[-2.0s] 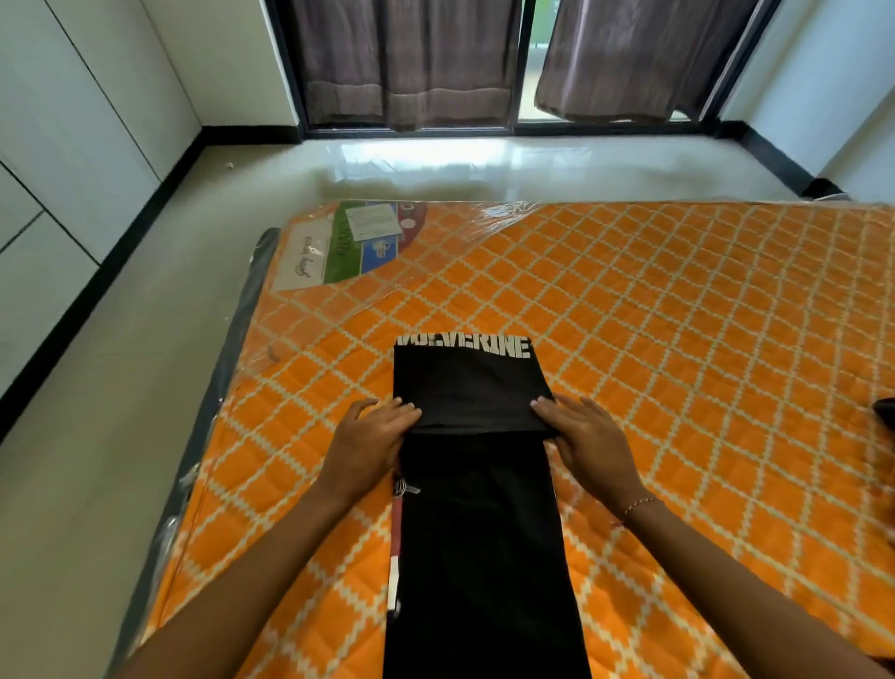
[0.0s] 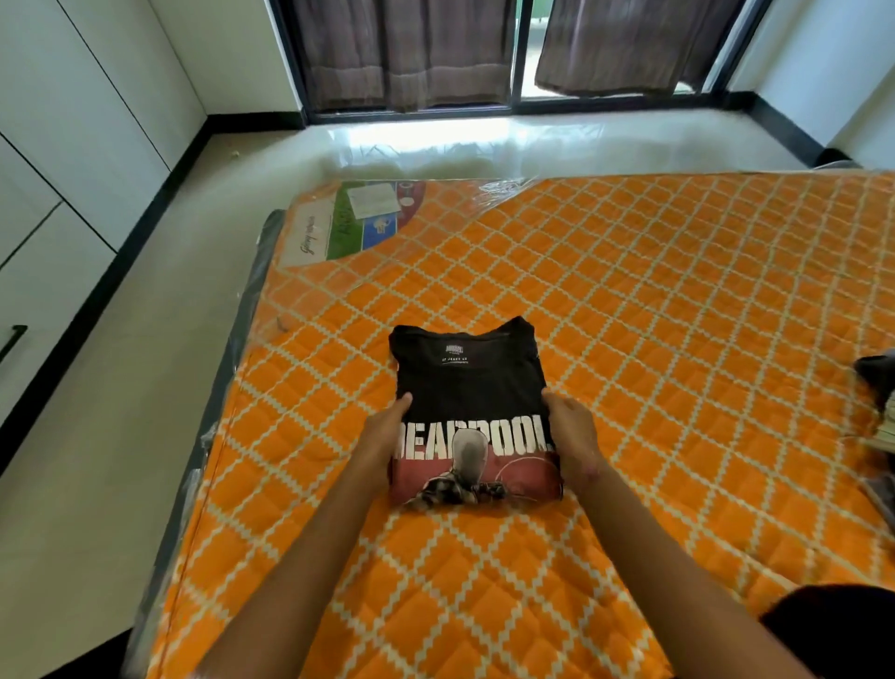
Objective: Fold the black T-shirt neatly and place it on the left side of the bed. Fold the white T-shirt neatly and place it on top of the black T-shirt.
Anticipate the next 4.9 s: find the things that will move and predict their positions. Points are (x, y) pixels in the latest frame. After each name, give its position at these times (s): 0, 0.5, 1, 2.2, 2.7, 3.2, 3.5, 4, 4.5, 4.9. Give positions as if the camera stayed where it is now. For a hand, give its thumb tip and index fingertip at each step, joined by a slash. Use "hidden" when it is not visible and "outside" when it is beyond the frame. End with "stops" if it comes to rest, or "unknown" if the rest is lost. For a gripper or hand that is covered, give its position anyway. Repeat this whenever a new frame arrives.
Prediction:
black Deadpool T-shirt: (473, 416) (482, 429) (480, 426) (444, 394) (336, 207) (344, 227) stops
left hand: (413, 408)/(428, 425) (433, 451)/(416, 477) (436, 454)/(434, 467) (383, 383)/(368, 344) (288, 192)/(283, 186) (299, 250)/(289, 232) (285, 260)/(255, 241) (419, 288)/(406, 260) (764, 353)/(751, 311) outside
right hand: (539, 397)/(531, 412) (568, 428)/(573, 454) (560, 427)/(569, 438) (473, 365)/(471, 343) (368, 185)/(373, 176) (388, 235)/(395, 233) (396, 243)/(407, 230) (503, 327)/(503, 303) (860, 434)/(868, 410) outside

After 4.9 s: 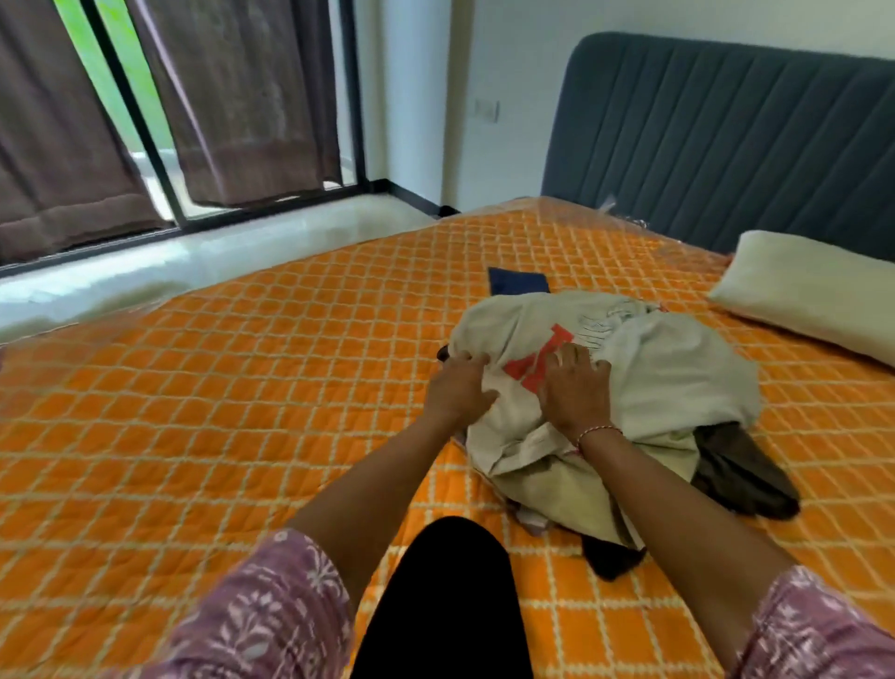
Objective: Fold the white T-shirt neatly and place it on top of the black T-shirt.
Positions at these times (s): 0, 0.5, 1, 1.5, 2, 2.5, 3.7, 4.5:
white T-shirt with red print: (604, 375) (600, 351) (486, 334) (220, 380) outside outside outside outside
left hand: (496, 390)/(484, 354) (516, 365)/(493, 316) (359, 278)/(381, 271) (181, 321)/(149, 216) outside outside outside outside
right hand: (554, 401)/(560, 377) (508, 339)/(502, 347) (429, 338)/(470, 276) (222, 225)/(210, 228) outside outside (70, 154)/(98, 183) (31, 96)/(58, 138)

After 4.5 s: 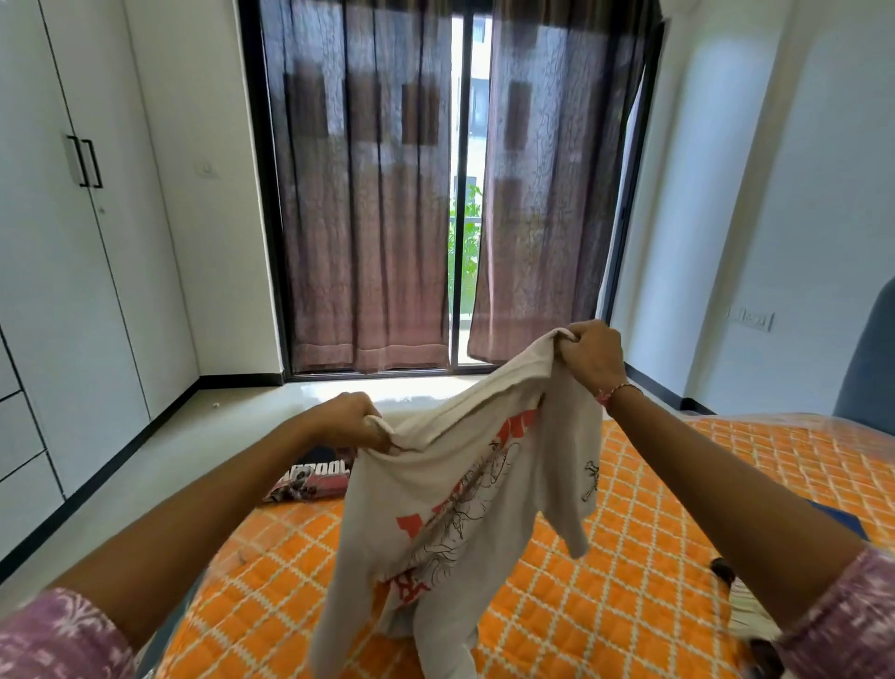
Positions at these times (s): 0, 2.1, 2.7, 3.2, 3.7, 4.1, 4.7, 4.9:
white T-shirt with red print: (450, 497) (469, 398) (482, 474) (482, 550) (486, 601) (479, 602) (487, 605) (497, 598)
left hand: (388, 458)/(370, 451) (429, 295)/(437, 277) (399, 500)/(410, 459) (404, 661)/(408, 651) outside outside/(590, 637) outside (620, 657)/(626, 668)
right hand: (560, 336)/(557, 354) (540, 283)/(534, 292) (566, 501)/(564, 474) (556, 674)/(547, 666) outside (703, 646)/(711, 661) (771, 678)/outside (697, 614)/(709, 600)

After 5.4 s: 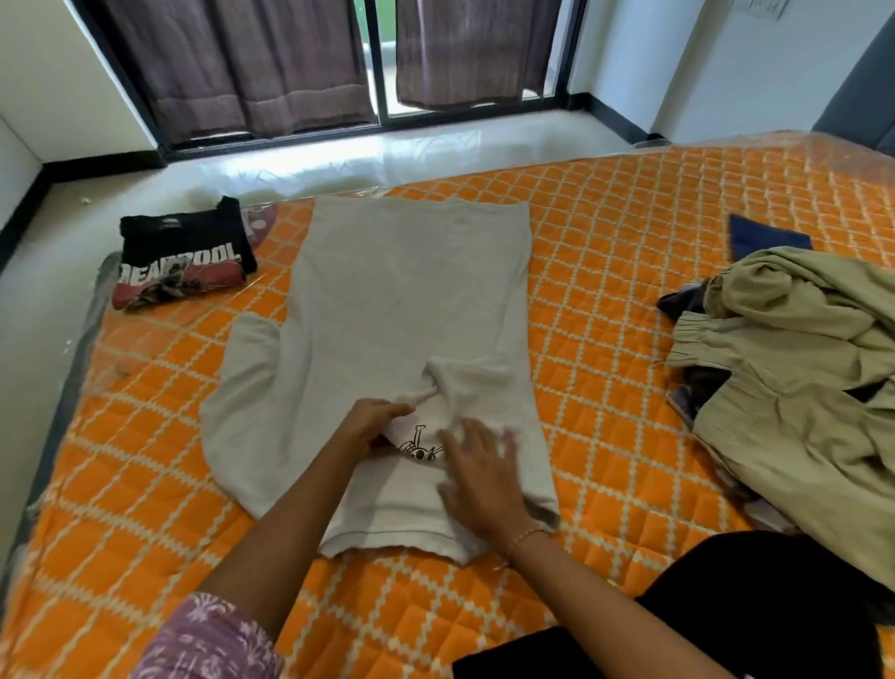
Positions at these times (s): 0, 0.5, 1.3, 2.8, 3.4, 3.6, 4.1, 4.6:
white T-shirt with red print: (403, 375) (400, 373) (402, 369) (383, 365) (399, 425) (398, 418) (391, 335) (398, 329)
left hand: (417, 401)/(405, 408) (386, 418)/(378, 407) (409, 377)/(376, 385) (355, 515)/(393, 476) (447, 473)/(431, 448) (466, 385)/(461, 365) (501, 272)/(508, 275) (475, 247)/(484, 249)
right hand: (441, 500)/(446, 449) (470, 484)/(460, 457) (424, 476)/(417, 457) (443, 507)/(443, 493) (476, 463)/(477, 463) (509, 353)/(517, 367) (518, 250)/(525, 260) (493, 208)/(493, 209)

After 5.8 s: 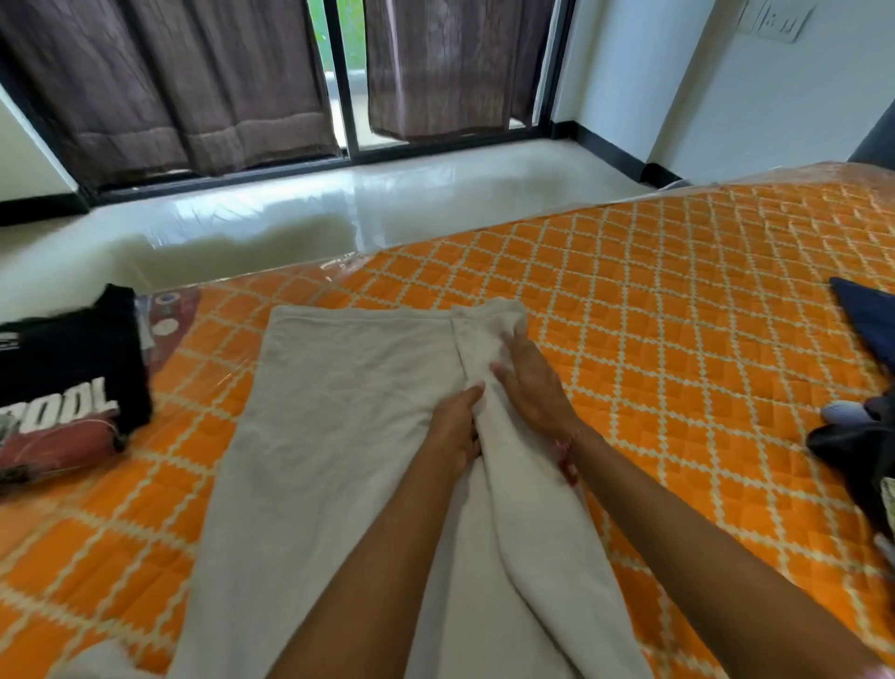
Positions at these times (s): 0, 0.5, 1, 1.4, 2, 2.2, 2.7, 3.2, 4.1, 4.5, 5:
white T-shirt with red print: (399, 504) (376, 658) outside outside outside outside outside (390, 502) (398, 490) (408, 532) outside
left hand: (484, 389)/(499, 392) (585, 678)/(518, 653) outside outside outside outside (478, 642)/(445, 583) (499, 381)/(484, 377) (472, 345)/(463, 316) (427, 391)/(425, 375) outside
right hand: (500, 369)/(507, 336) (600, 557)/(621, 500) outside outside outside outside (551, 668)/(576, 585) (531, 353)/(528, 362) (486, 343)/(499, 314) (521, 392)/(552, 368) (275, 665)/(303, 559)

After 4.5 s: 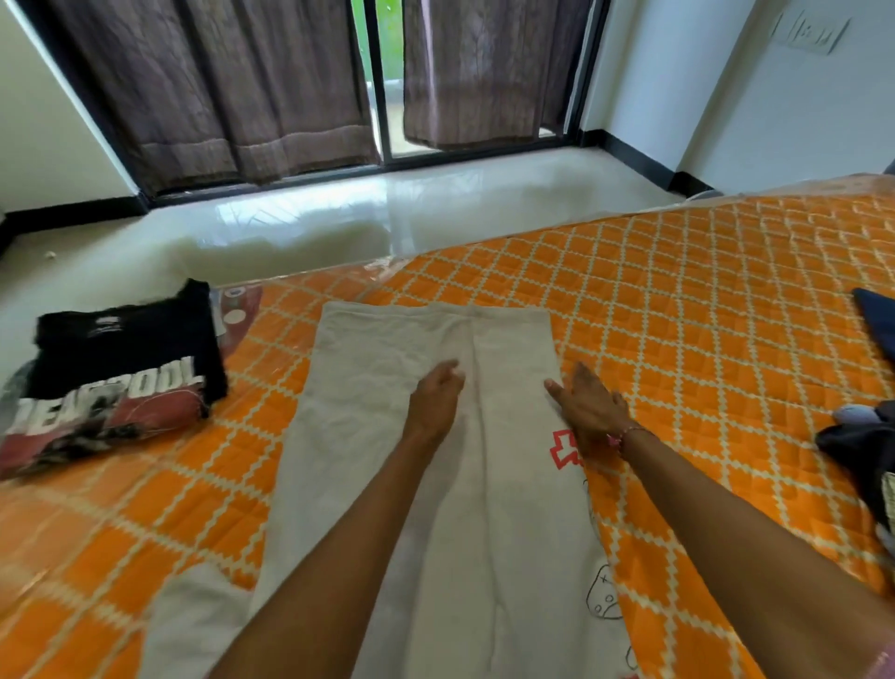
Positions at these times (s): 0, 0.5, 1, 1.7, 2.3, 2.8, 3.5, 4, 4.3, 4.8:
white T-shirt with red print: (441, 504) (437, 648) outside outside outside outside outside outside outside outside
left hand: (462, 379)/(459, 365) (197, 658)/(161, 643) outside outside outside outside outside outside outside/(471, 662) outside/(426, 610)
right hand: (545, 384)/(575, 365) (340, 590)/(361, 508) outside outside outside outside outside outside outside outside

